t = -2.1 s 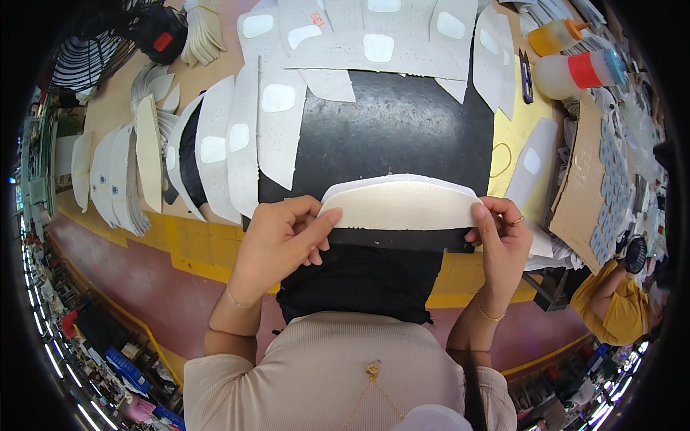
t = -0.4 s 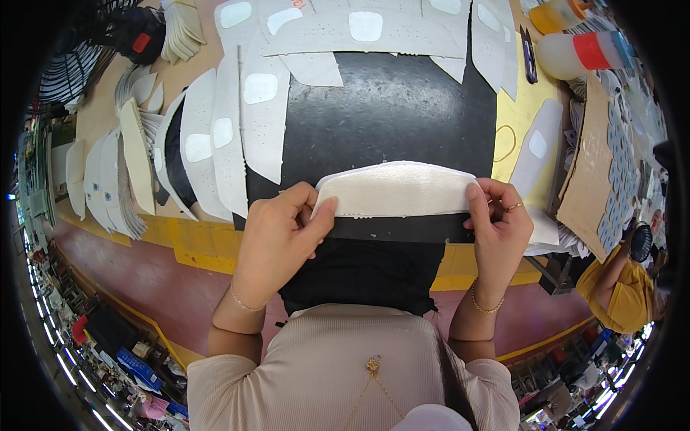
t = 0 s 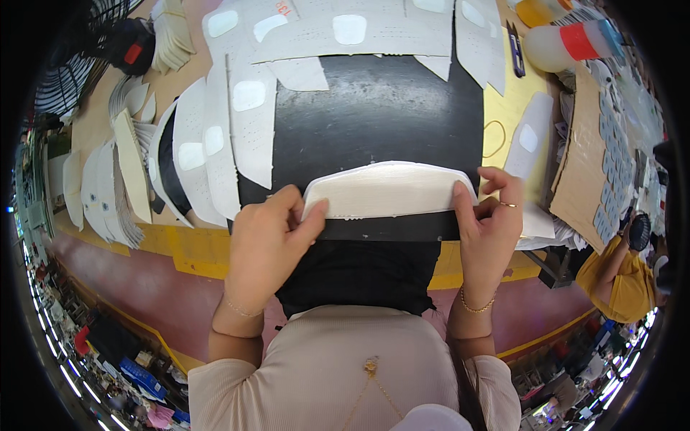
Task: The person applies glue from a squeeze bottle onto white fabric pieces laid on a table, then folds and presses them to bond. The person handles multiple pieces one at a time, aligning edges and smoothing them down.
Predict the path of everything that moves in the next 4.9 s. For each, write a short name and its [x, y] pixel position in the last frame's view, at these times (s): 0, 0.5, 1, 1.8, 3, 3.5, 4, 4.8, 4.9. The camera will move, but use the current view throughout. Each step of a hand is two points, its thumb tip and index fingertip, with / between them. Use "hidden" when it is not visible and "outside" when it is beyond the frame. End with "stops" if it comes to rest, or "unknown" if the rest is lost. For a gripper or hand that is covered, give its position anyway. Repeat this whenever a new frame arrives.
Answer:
cream curved fabric stack: [388, 192] [418, 185] [378, 187] [402, 234] [466, 192] [472, 183] [509, 199] [396, 268] [381, 260]
white curved fabric piece: [388, 165] hidden hidden [365, 191] [404, 107] stops
white fabric piece with patch: [218, 142] [218, 142] [218, 142] [218, 142] [218, 142] [218, 142] [228, 106] [387, 182] [387, 182]
left hand: [323, 204]/[298, 222] [360, 225]/[370, 175] [343, 235]/[318, 177] [349, 239]/[351, 218] [296, 46]/[277, 22] [213, 72]/[204, 60] [223, 136]/[217, 125] [370, 278]/[373, 248] [341, 262]/[347, 246]
right hand: [463, 188]/[479, 174] [366, 240]/[369, 179] [413, 220]/[433, 166] [391, 220]/[390, 213] [499, 187]/[511, 151] [500, 180]/[504, 152] [528, 196]/[536, 163] [427, 262]/[428, 236] [432, 262]/[432, 245]

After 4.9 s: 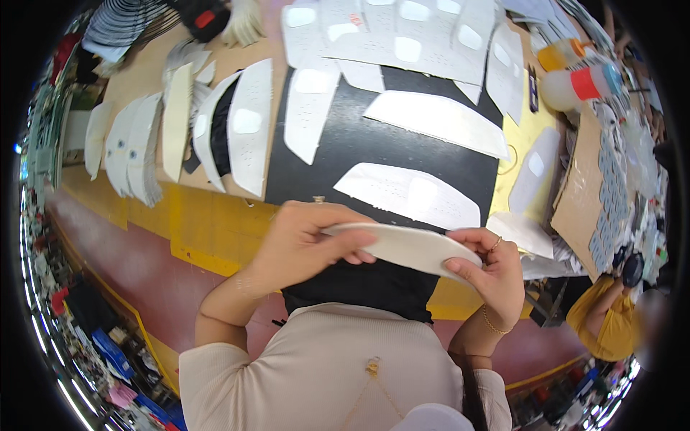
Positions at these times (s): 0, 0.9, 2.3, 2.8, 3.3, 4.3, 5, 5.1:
cream curved fabric stack: [405, 247] [415, 203] [430, 205] [415, 200] [396, 190] [401, 195] [412, 202] [411, 202]
white fabric piece with patch: [410, 194] [410, 194] hidden hidden hidden [465, 208] [449, 188] [448, 188]
left hand: [374, 237]/[378, 228] [365, 181]/[347, 194] [381, 218]/[401, 171] [376, 224]/[381, 167] [365, 197]/[358, 160] [372, 188]/[373, 173] [388, 205]/[395, 207] [387, 205]/[392, 205]
right hand: [447, 258]/[448, 244] [470, 217]/[472, 228] [387, 232]/[410, 179] [413, 256]/[450, 209] [406, 222]/[420, 186] [387, 205]/[396, 178] [401, 224]/[403, 212] [402, 225]/[407, 217]

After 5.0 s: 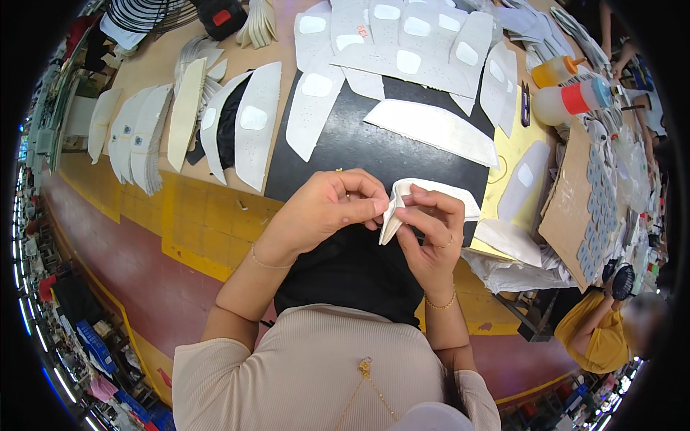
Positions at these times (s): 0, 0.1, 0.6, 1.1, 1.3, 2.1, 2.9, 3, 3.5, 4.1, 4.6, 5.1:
cream curved fabric stack: [403, 203] [403, 203] [548, 272] [519, 282] [466, 243] [424, 223] [421, 225] [422, 229] [427, 221] [456, 267] [442, 264] [410, 262]
white fabric piece with patch: [440, 194] [439, 194] [411, 193] [428, 123] [433, 126] stops
white fabric piece with patch: [510, 91] [510, 91] [510, 91] [510, 91] [510, 91] [510, 91] [484, 91] [495, 88] [570, 60] [399, 140] [410, 185] [417, 195]
left hand: [381, 204]/[387, 206] [380, 204]/[384, 205] [366, 186]/[364, 179] [365, 91]/[355, 66] [362, 31]/[353, 21] [478, 46]/[474, 39] [500, 48]/[497, 45] [507, 52]/[504, 48] [564, 16]/[567, 16] [450, 136]/[445, 134] [404, 206]/[425, 173] [390, 220]/[393, 191]
right hand: [392, 224]/[395, 212] [393, 226]/[398, 217] [579, 288]/[586, 275] [531, 289]/[549, 267] [479, 237]/[499, 200] [431, 213]/[430, 193] [422, 208]/[422, 191] [422, 208]/[422, 190] [431, 195]/[430, 182] [471, 249]/[469, 236] [450, 256]/[444, 238] [419, 261]/[427, 237]

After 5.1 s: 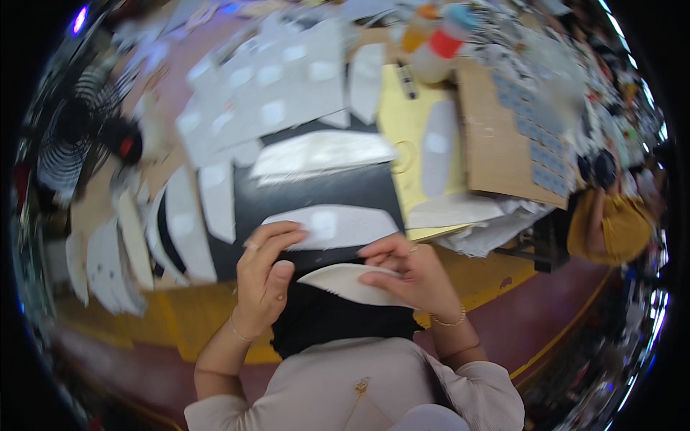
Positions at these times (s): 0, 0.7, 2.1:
cream curved fabric stack: [354, 284] [329, 257] [331, 293]
left hand: [309, 263]/[305, 235] [281, 261]/[280, 262] [284, 242]/[283, 235]
right hand: [360, 281]/[360, 256] [382, 252]/[387, 251] [361, 305]/[369, 297]

